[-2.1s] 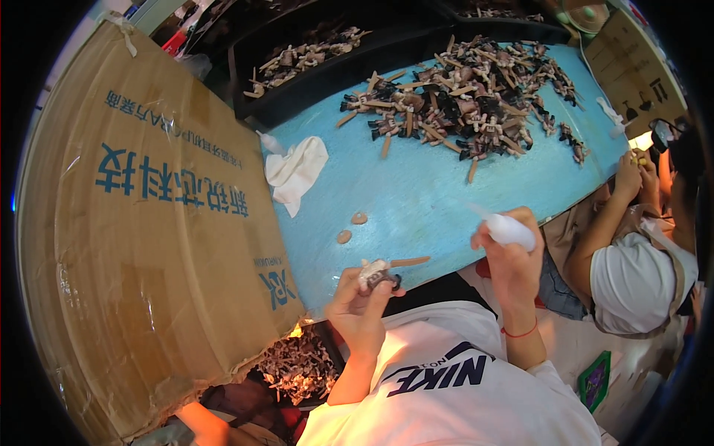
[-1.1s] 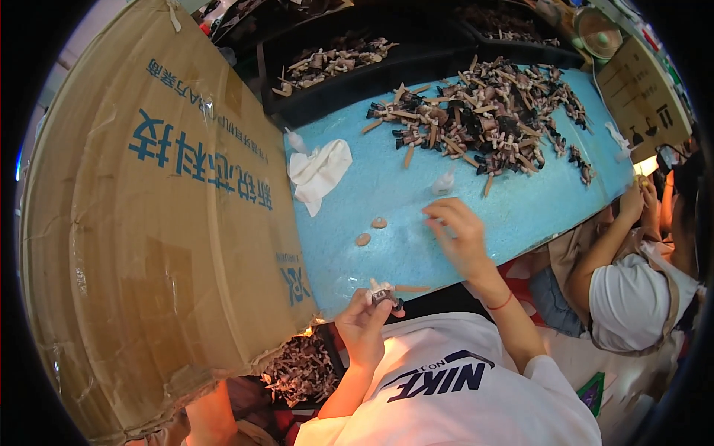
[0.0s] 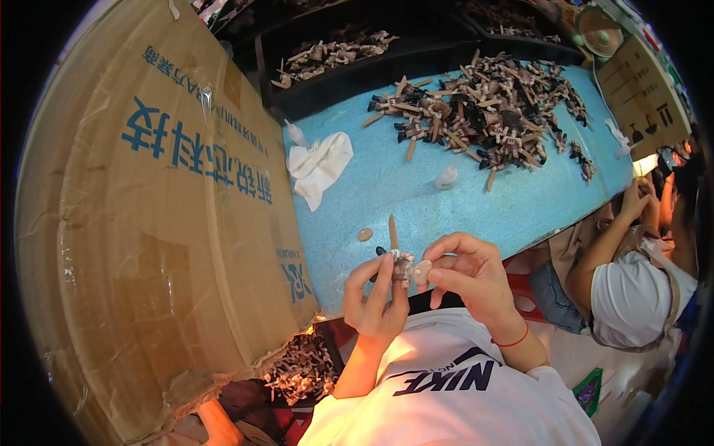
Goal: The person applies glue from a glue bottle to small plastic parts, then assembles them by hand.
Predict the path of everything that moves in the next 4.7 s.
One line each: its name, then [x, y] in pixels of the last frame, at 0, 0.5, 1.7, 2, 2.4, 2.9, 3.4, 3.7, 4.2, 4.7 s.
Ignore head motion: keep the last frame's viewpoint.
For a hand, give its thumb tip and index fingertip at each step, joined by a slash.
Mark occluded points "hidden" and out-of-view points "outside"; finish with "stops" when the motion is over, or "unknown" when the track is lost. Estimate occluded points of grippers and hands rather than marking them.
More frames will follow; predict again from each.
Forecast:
small plastic figurine with sword: [398, 266] [404, 267] [430, 272] [437, 275] [443, 277] [436, 265] [422, 251] [425, 258] [426, 278] [436, 293]
small beige plastic disc: [422, 272] [419, 272] [444, 284] hidden hidden hidden [410, 260] [411, 260] [412, 280] hidden
left hand: [394, 277]/[388, 257] [394, 276]/[392, 256] [420, 295]/[424, 256] [429, 294]/[433, 255] [434, 299]/[438, 256] [428, 288]/[434, 246] [403, 265]/[419, 241] [391, 263]/[427, 253] [385, 277]/[418, 271] [445, 314]/[431, 264]
right hand: [432, 275]/[427, 259] [427, 271]/[427, 251] [447, 280]/[446, 264] [453, 284]/[452, 265] [454, 288]/[454, 250] [445, 278]/[447, 239] [445, 270]/[443, 233] [433, 282]/[441, 249] [442, 298]/[444, 270] [453, 313]/[462, 242]

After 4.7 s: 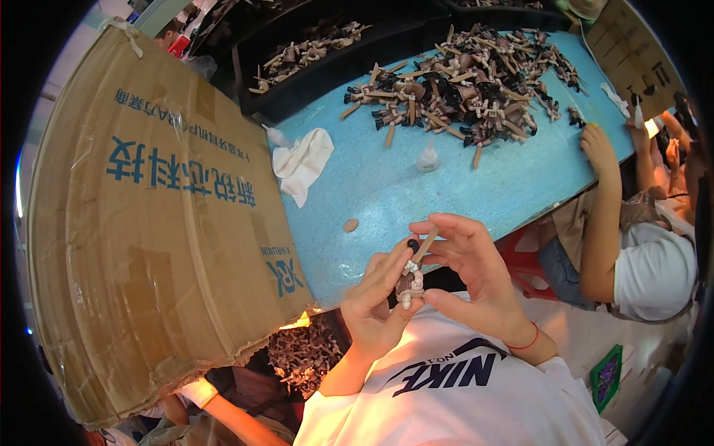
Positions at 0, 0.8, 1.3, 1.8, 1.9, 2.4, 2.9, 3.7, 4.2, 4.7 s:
small plastic figurine with sword: [411, 279] [418, 271] [436, 256] [437, 245] [437, 245] [437, 242] [437, 256] [442, 256] [419, 257] [424, 267]
left hand: [425, 300]/[406, 250] [420, 289]/[410, 247] [441, 274]/[421, 233] [443, 270]/[420, 227] [445, 271]/[422, 227] [443, 264]/[423, 219] [442, 275]/[424, 237] [439, 276]/[431, 227] [372, 257]/[419, 238] [368, 268]/[428, 250]
right hand: [429, 299]/[432, 224] [432, 287]/[415, 241] [451, 265]/[438, 214] [446, 257]/[444, 188] [448, 256]/[446, 187] [446, 252]/[447, 181] [449, 267]/[451, 188] [459, 265]/[458, 180] [443, 280]/[466, 211] [444, 280]/[444, 245]

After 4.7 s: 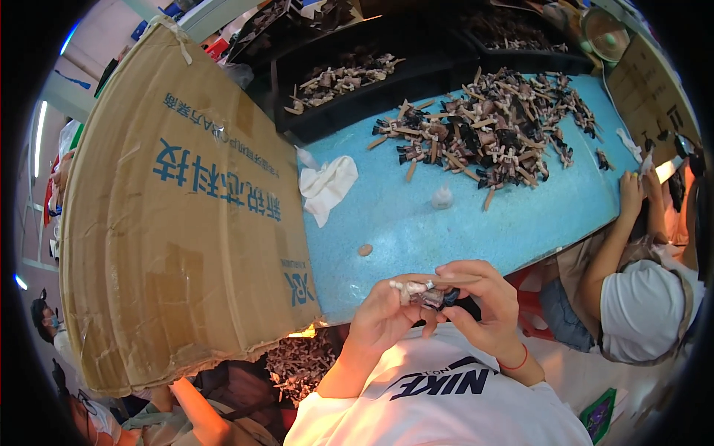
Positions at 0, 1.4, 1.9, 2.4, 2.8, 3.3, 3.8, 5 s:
left hand: [377, 290]/[432, 281] [429, 287]/[433, 274] [278, 329]/[282, 329] [244, 249]/[242, 246] [253, 248]/[248, 239] [254, 238]/[255, 234] [265, 238]/[261, 239] [233, 252]/[232, 246]
right hand: [443, 309]/[446, 279] [465, 272]/[462, 243] [431, 278]/[422, 253] [429, 285]/[420, 273] [424, 284]/[415, 277] [420, 284]/[410, 280] [417, 290]/[404, 286] [410, 305]/[398, 298]

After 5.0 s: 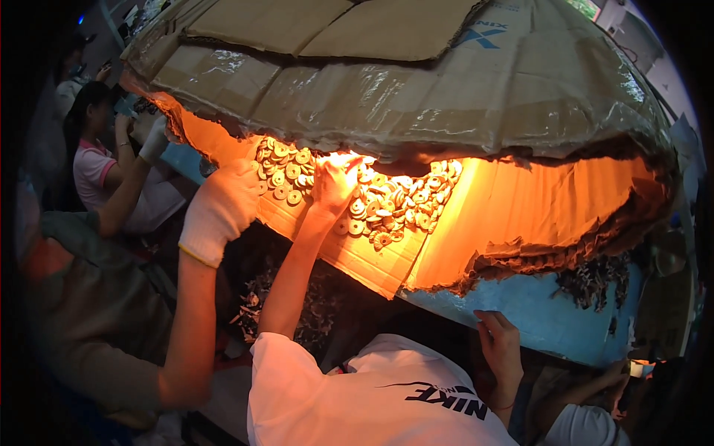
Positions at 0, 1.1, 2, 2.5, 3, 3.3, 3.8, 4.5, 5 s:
translucent white glue bottle: [543, 271] [543, 271] [543, 271] [543, 271] [543, 271] [543, 271] [543, 271] [541, 274] [574, 345]
small plastic figurine with sword: hidden hidden hidden [571, 284] [571, 284] [568, 286] [551, 324] [510, 312] [514, 302]
left hand: [358, 167]/[360, 161] [372, 173]/[374, 175] [362, 252]/[364, 253] [491, 297]/[493, 297] [486, 291]/[494, 289] [491, 313]/[500, 310] [526, 327]/[524, 320] [497, 317]/[501, 310] [502, 310]/[500, 296]
right hand: [481, 327]/[479, 316] [482, 333]/[480, 322] [475, 330]/[475, 319] [506, 340]/[508, 330] [551, 316]/[557, 307] [542, 302]/[548, 299] [555, 341]/[557, 336] [529, 280]/[543, 270] [555, 355]/[562, 343]

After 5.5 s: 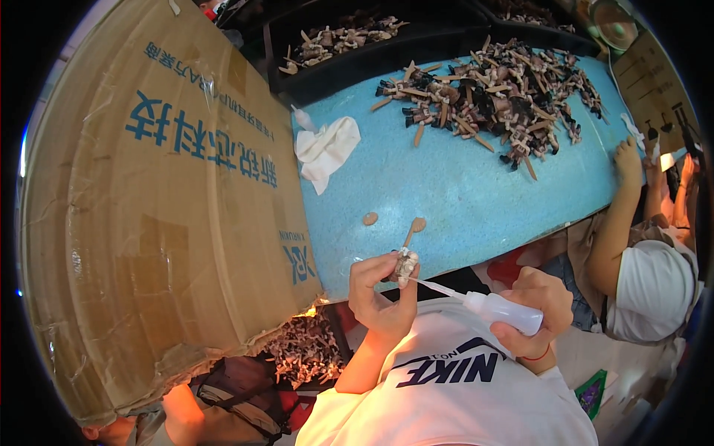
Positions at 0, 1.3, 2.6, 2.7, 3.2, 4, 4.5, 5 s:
translucent white glue bottle: [504, 311] [500, 319] [499, 321] [503, 321] [502, 324] [491, 326] [506, 316] [487, 222]
small plastic figurine with sword: [405, 266] [403, 276] [405, 283] [404, 282] [402, 283] [403, 283] [401, 282] [373, 276]
left hand: [413, 266]/[393, 262] [415, 276]/[393, 271] [418, 285]/[395, 276] [419, 286]/[394, 278] [418, 286]/[393, 278] [418, 288]/[393, 279] [410, 287]/[390, 282] [379, 282]/[367, 273]
right hand: [481, 323]/[505, 298] [478, 330]/[503, 306] [476, 335]/[502, 311] [478, 334]/[505, 309] [479, 340]/[505, 313] [471, 340]/[495, 315] [486, 338]/[511, 305] [481, 232]/[486, 211]

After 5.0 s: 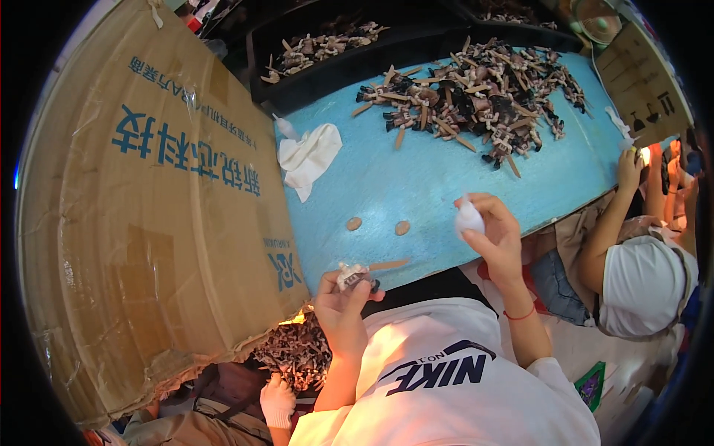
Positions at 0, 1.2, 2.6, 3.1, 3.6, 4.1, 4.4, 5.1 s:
translucent white glue bottle: [469, 221] [438, 188] stops
small plastic figurine with sword: [357, 279] [380, 280] [397, 273] [408, 279] [414, 280] [416, 269] stops
small beige plastic disc: [403, 227] [431, 259] [412, 286] hidden hidden hidden [433, 283] [410, 275]
left hand: [364, 285]/[352, 277] [387, 285]/[369, 278] [390, 295]/[381, 266] [409, 300]/[389, 262] [415, 300]/[399, 257] [414, 290]/[405, 247] [415, 289]/[407, 244] [387, 286]/[427, 267]
right hand: [464, 231]/[468, 210] [438, 253]/[431, 244] [416, 285]/[420, 269] [428, 292]/[427, 258] [429, 300]/[434, 252] [429, 284]/[435, 244] [439, 281]/[438, 241] [427, 287]/[438, 260]

